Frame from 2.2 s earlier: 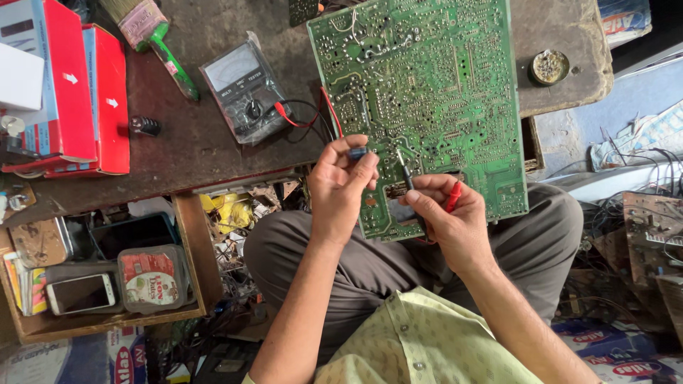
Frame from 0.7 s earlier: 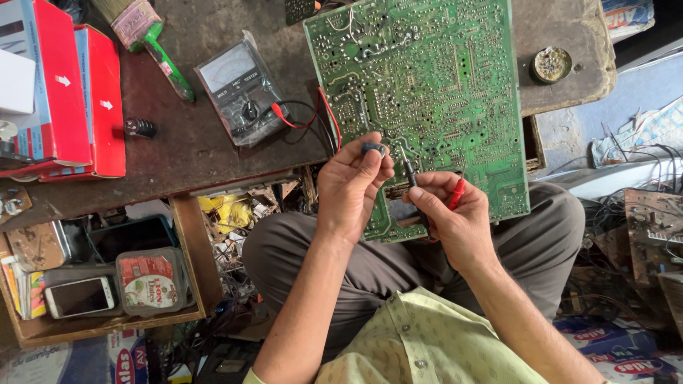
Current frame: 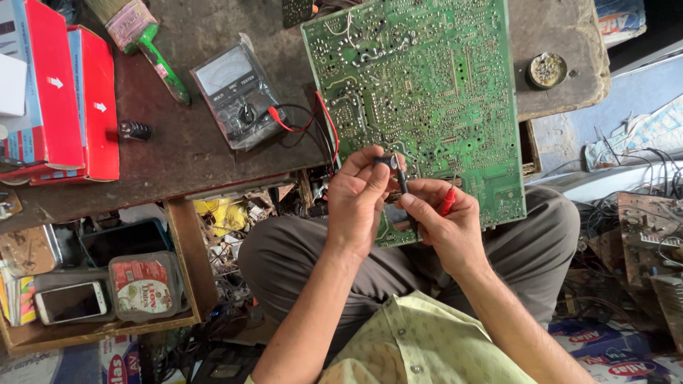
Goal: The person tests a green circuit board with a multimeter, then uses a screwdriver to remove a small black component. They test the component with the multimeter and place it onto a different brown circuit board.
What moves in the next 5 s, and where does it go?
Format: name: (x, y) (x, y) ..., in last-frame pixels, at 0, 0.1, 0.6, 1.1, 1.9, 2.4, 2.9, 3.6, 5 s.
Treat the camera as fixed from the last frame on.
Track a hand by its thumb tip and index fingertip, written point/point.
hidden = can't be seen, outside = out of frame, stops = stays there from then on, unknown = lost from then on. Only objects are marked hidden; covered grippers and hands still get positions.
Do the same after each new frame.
small dark cylindrical capacitor: (384, 162) (386, 163) (384, 168) (383, 170) (395, 170) (396, 165) (394, 163) (380, 166) (403, 175)
red multimeter probe: (447, 202) (448, 201) (453, 187) (427, 191) (420, 185) (422, 181) (446, 169) (427, 197) (422, 189)
black multimeter probe: (404, 190) (406, 190) (403, 208) (401, 211) (412, 207) (411, 205) (408, 201) (445, 173) (443, 170)
left hand: (382, 166)/(381, 151) (386, 169)/(383, 154) (391, 175)/(389, 159) (389, 174)/(388, 162) (402, 174)/(400, 160) (404, 171)/(400, 158) (401, 168)/(400, 155) (386, 174)/(381, 156) (402, 186)/(405, 160)
right hand: (409, 199)/(410, 188) (411, 199)/(411, 188) (453, 187)/(436, 164) (424, 197)/(427, 186) (422, 191)/(422, 182) (424, 185)/(425, 178) (442, 177)/(441, 166) (425, 206)/(423, 193) (422, 197)/(422, 184)

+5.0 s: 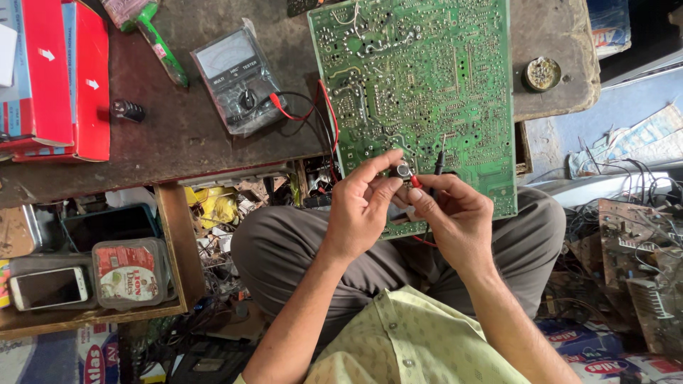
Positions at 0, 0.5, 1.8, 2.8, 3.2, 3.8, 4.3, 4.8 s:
small dark cylindrical capacitor: (400, 170) (402, 168) (394, 177) (400, 192) (404, 196) (401, 190) (390, 182) (355, 170)
red multimeter probe: (417, 185) (428, 192) (428, 203) (428, 223) (429, 223) (427, 210) (416, 203) (384, 190)
black multimeter probe: (439, 166) (448, 170) (425, 217) (460, 201) (441, 203) (435, 200) (429, 194) (400, 178)
left hand: (399, 180)/(403, 155) (405, 181)/(410, 158) (399, 183)/(407, 172) (399, 200)/(409, 189) (405, 204)/(416, 190) (407, 198)/(414, 182) (398, 192)/(394, 162) (365, 178)/(362, 153)
right hand: (417, 193)/(417, 180) (431, 202)/(427, 184) (411, 227)/(422, 205) (470, 206)/(459, 195) (439, 203)/(436, 186) (436, 199)/(433, 188) (426, 191)/(423, 181) (397, 176)/(394, 167)

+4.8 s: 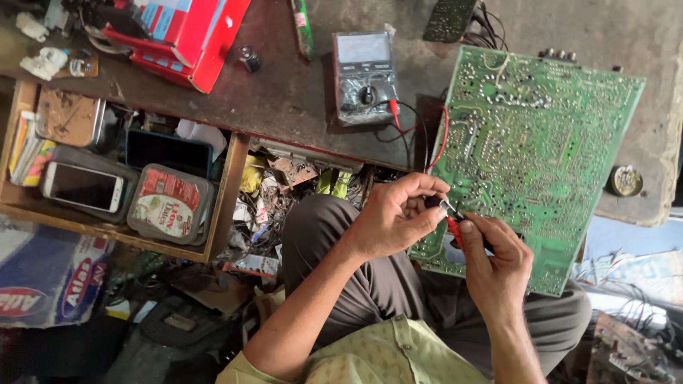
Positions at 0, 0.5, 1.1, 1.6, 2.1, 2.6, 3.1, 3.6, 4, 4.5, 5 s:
black multimeter probe: (467, 225) (458, 216) (473, 211) (465, 216) (465, 218) (466, 217) (466, 217) (468, 218) (465, 220) (476, 217) (466, 219)
left hand: (443, 213)/(445, 189) (431, 203)/(436, 190) (431, 205)/(435, 192) stops
right hand: (466, 222)/(464, 213) (455, 214)/(455, 205) (470, 210)/(473, 201) (460, 213)/(462, 203) (459, 217)/(460, 206) (458, 216)/(461, 207) (458, 216)/(461, 207) (460, 218)/(463, 208) (458, 219)/(461, 209) (469, 214)/(471, 208) (460, 217)/(461, 209)

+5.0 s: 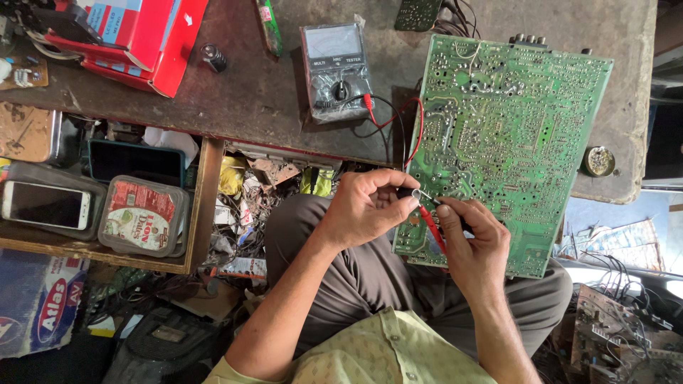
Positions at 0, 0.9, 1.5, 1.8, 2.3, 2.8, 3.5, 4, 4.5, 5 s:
red multimeter probe: (432, 227) (431, 227) (430, 225) (463, 205) (462, 198) (468, 205) (444, 218) stops
black multimeter probe: (447, 209) (447, 211) (436, 254) (442, 232) (437, 217) (439, 236) stops
right hand: (441, 208)/(442, 200) (440, 211)/(442, 202) (435, 255)/(427, 246) (446, 238)/(444, 225) (436, 224)/(437, 213) (468, 218)/(476, 195) (442, 224)/(442, 207) stops

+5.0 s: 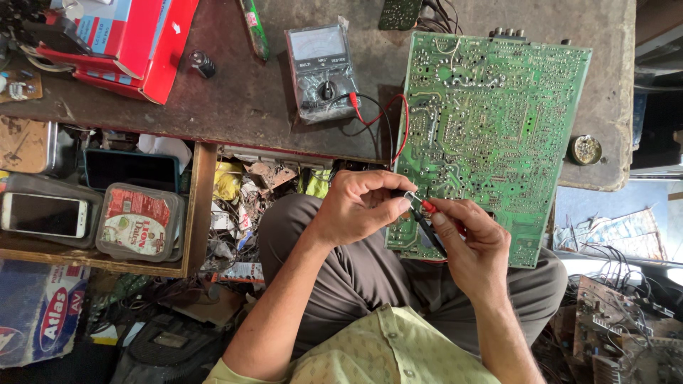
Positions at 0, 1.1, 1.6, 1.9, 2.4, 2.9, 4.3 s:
small dark cylindrical capacitor: (401, 194) (222, 212) (147, 260) (153, 248) (208, 228) (455, 275) (528, 128)
red multimeter probe: (434, 210) (332, 245) (299, 183) (281, 149) (255, 98) stops
black multimeter probe: (428, 229) (337, 260) (350, 146) (356, 89) (365, 7) (365, 7) hidden
left hand: (404, 203)/(412, 192) (229, 227)/(219, 194) (159, 265)/(139, 251) (166, 256)/(148, 237) (217, 235)/(206, 217) (467, 287)/(463, 272) (459, 128)/(448, 87)
right hand: (434, 217)/(433, 201) (318, 279)/(308, 264) unknown

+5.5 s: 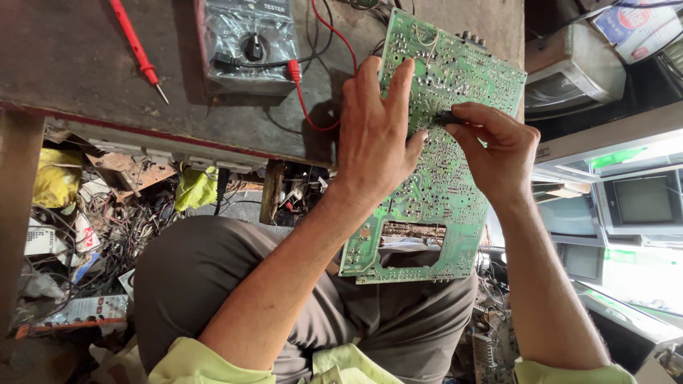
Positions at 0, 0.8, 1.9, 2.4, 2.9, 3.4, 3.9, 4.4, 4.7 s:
small dark cylindrical capacitor: (448, 116) (445, 118) (429, 114) (426, 115) (435, 115) (454, 101) hidden hidden hidden
large green circuit board: (431, 155) (432, 154) (431, 152) (430, 153) (433, 154) (433, 156) (430, 162) (473, 153) (496, 139)
left hand: (423, 135)/(406, 58) (425, 132)/(409, 58) (423, 134)/(407, 48) (420, 130)/(399, 40) (420, 130)/(397, 39) (418, 129)/(394, 42) (407, 128)/(352, 64) (430, 81)/(358, 28) (462, 31)/(418, 19)
right hand: (453, 128)/(457, 110) (450, 124)/(450, 113) (446, 124)/(433, 120) (439, 119)/(430, 120) (434, 128)/(439, 94) (480, 96)/(475, 97) (508, 200)/(492, 203) (547, 149)/(552, 139) (522, 131)/(529, 125)

